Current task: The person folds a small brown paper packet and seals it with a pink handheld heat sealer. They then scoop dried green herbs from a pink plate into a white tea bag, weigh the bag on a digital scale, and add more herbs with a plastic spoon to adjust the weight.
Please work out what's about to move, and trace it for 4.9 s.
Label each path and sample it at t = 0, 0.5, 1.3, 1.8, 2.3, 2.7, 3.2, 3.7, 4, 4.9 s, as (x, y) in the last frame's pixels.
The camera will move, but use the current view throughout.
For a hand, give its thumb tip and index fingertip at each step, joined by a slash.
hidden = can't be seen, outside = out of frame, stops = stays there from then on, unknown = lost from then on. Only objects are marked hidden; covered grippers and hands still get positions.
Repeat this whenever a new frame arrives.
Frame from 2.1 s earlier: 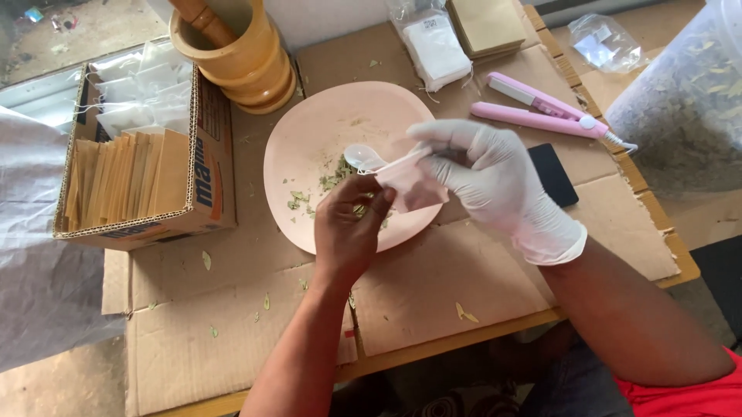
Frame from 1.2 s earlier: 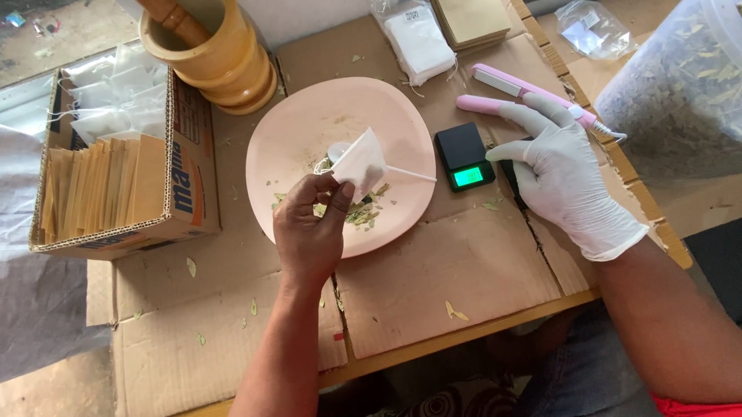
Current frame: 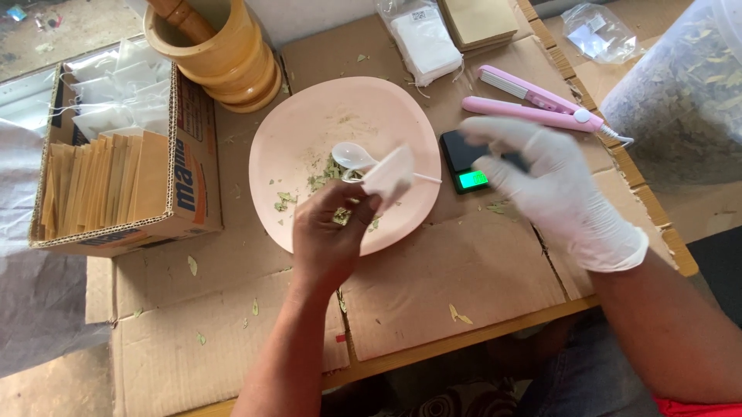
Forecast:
white drawstring tea bag: (390, 176) (444, 159) (471, 136) stops
left hand: (378, 200)/(370, 198) (384, 200)/(380, 192) (380, 198)/(375, 190) (381, 198)/(376, 191) (379, 201)/(378, 194) (379, 201)/(379, 194) (380, 201)/(380, 196) (380, 202)/(379, 196) (384, 206)/(381, 198) (392, 238)/(378, 232)
right hand: (480, 164)/(460, 127) (457, 153)/(446, 137) (481, 123)/(480, 94) (481, 126)/(483, 90) (513, 107)/(499, 83) (516, 102)/(506, 78) (517, 104)/(505, 80) (514, 105)/(505, 83) (511, 109)/(489, 81) (510, 108)/(490, 75)

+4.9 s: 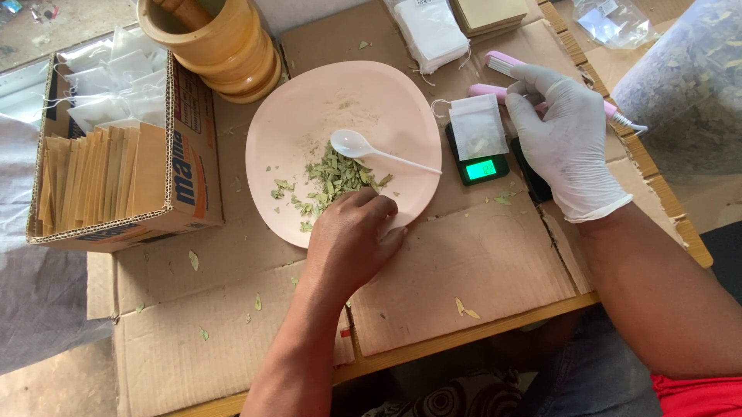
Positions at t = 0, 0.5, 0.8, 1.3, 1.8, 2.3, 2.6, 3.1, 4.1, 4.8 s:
white drawstring tea bag: (478, 126) (478, 126) (478, 126) (478, 126) (478, 126) (478, 126) (478, 126) (476, 127) (430, 141) (295, 169)
left hand: (396, 230)/(381, 224) (384, 224)/(383, 219) (383, 222)/(383, 221) (391, 229)/(390, 227) (393, 231)/(392, 227) (401, 233)/(391, 227) (402, 217)/(393, 209) (396, 209)/(388, 206) (394, 194)/(372, 152) (295, 173)/(265, 161)
right hand: (518, 93)/(498, 58) (518, 96)/(493, 59) (517, 94)/(493, 60) (517, 94)/(493, 59) (516, 94)/(494, 58) (516, 94)/(490, 59) (515, 96)/(489, 60) (496, 104)/(480, 83) (457, 143)/(459, 98) (412, 177)/(397, 149)

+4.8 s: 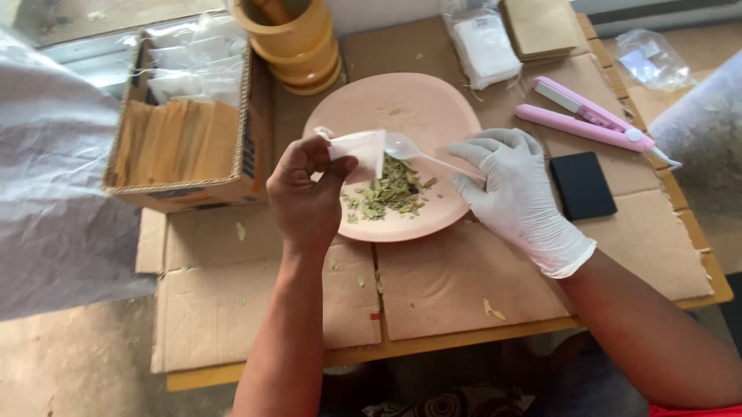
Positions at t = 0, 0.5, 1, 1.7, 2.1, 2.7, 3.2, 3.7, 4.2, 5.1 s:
white drawstring tea bag: (358, 156) (323, 174) (329, 168) (324, 166) (319, 165) (317, 166) (320, 166) (320, 167) (321, 166) (338, 176)
white plastic spoon: (429, 158) (425, 152) (424, 132) (420, 141) (409, 125) (399, 149) (408, 139) (401, 155) (401, 145) (404, 137)
left hand: (357, 160)/(333, 146) (311, 178)/(299, 168) (316, 166)/(309, 156) (308, 161)/(300, 151) (304, 160)/(297, 151) (301, 161)/(295, 150) (304, 162)/(297, 151) (305, 163)/(298, 152) (305, 163)/(298, 152) (321, 166)/(319, 149)
right hand: (457, 179)/(448, 151) (442, 165)/(439, 157) (444, 132)/(440, 132) (441, 137)/(432, 134) (426, 124)/(420, 121) (415, 144)/(406, 145) (427, 136)/(418, 134) (415, 149)/(407, 149) (418, 142)/(407, 141) (425, 136)/(415, 131)

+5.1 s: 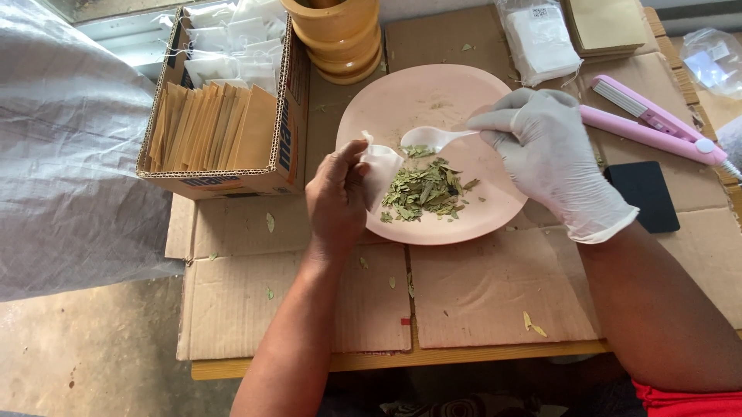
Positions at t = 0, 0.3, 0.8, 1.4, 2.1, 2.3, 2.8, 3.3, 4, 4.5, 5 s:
white drawstring tea bag: (380, 174) (393, 179) (398, 185) (403, 191) (404, 193) (404, 194) (402, 192) (402, 192) (403, 193) (396, 182) (378, 164)
white plastic spoon: (453, 136) (451, 138) (448, 144) (456, 149) (457, 148) (457, 147) (457, 143) (458, 145) (458, 148) (461, 140) (465, 149)
left hand: (363, 162)/(362, 144) (380, 170)/(378, 145) (377, 173)/(386, 150) (385, 177)/(399, 157) (386, 180)/(399, 158) (386, 181)/(399, 158) (384, 180)/(396, 156) (383, 181)/(396, 156) (384, 180)/(395, 154) (378, 174)/(384, 147) (360, 159)/(349, 129)
right hand: (476, 135)/(465, 130) (478, 137)/(467, 129) (482, 137)/(458, 133) (488, 129)/(467, 137) (487, 126)/(472, 139) (488, 126)/(473, 138) (489, 126)/(469, 135) (489, 128)/(470, 138) (482, 140)/(467, 139) (491, 136)/(474, 129) (484, 150)/(482, 150)

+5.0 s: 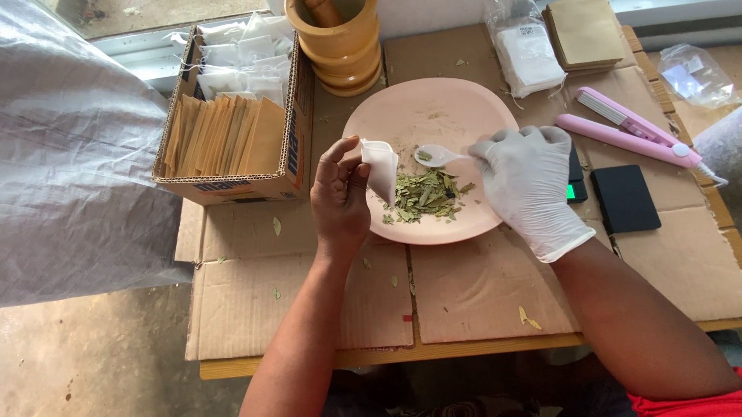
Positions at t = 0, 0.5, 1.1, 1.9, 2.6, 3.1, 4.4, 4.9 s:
white drawstring tea bag: (380, 169) (404, 175) (409, 177) (565, 137) (571, 145) (561, 149) stops
left hand: (363, 165)/(353, 137) (386, 173)/(374, 145) (402, 185)/(389, 151) (384, 176)/(379, 156) (382, 176)/(377, 156) (383, 175)/(377, 156) (422, 150)/(420, 135) (425, 152)/(422, 138)
right hand: (478, 156)/(475, 157) (413, 167)/(414, 154) (422, 165)/(420, 155) (592, 117)/(582, 107) (594, 128)/(581, 124) (579, 131)/(573, 117) (594, 107)/(583, 102) (592, 108)/(583, 103)

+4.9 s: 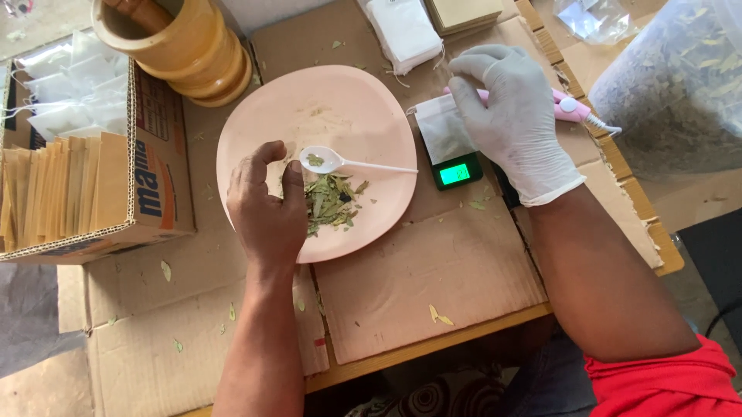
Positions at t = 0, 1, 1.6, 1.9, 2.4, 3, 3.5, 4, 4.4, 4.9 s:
white drawstring tea bag: (445, 127) (445, 127) (444, 131) (447, 138) (421, 114) (285, 174) (278, 168) (253, 173) (274, 178) (281, 181)
white plastic spoon: (354, 163) (354, 163) (354, 163) (354, 163) (354, 163) (353, 163) (352, 164) (358, 137) (343, 118) (298, 135)
left hand: (290, 163)/(281, 148) (286, 166)/(275, 151) (289, 167)/(278, 151) (288, 166)/(277, 151) (294, 168)/(281, 152) (307, 177)/(278, 159) (273, 170)/(264, 168) (251, 168)/(248, 169) (270, 174)/(272, 168) (272, 173)/(276, 163)
right hand: (459, 78)/(450, 74) (452, 101)/(438, 86) (445, 105)/(439, 95) (456, 103)/(447, 108) (452, 87)/(438, 94) (307, 142)/(300, 151) (358, 176)/(354, 159) (374, 144)/(368, 137) (351, 113)/(345, 115) (330, 80)/(328, 117)

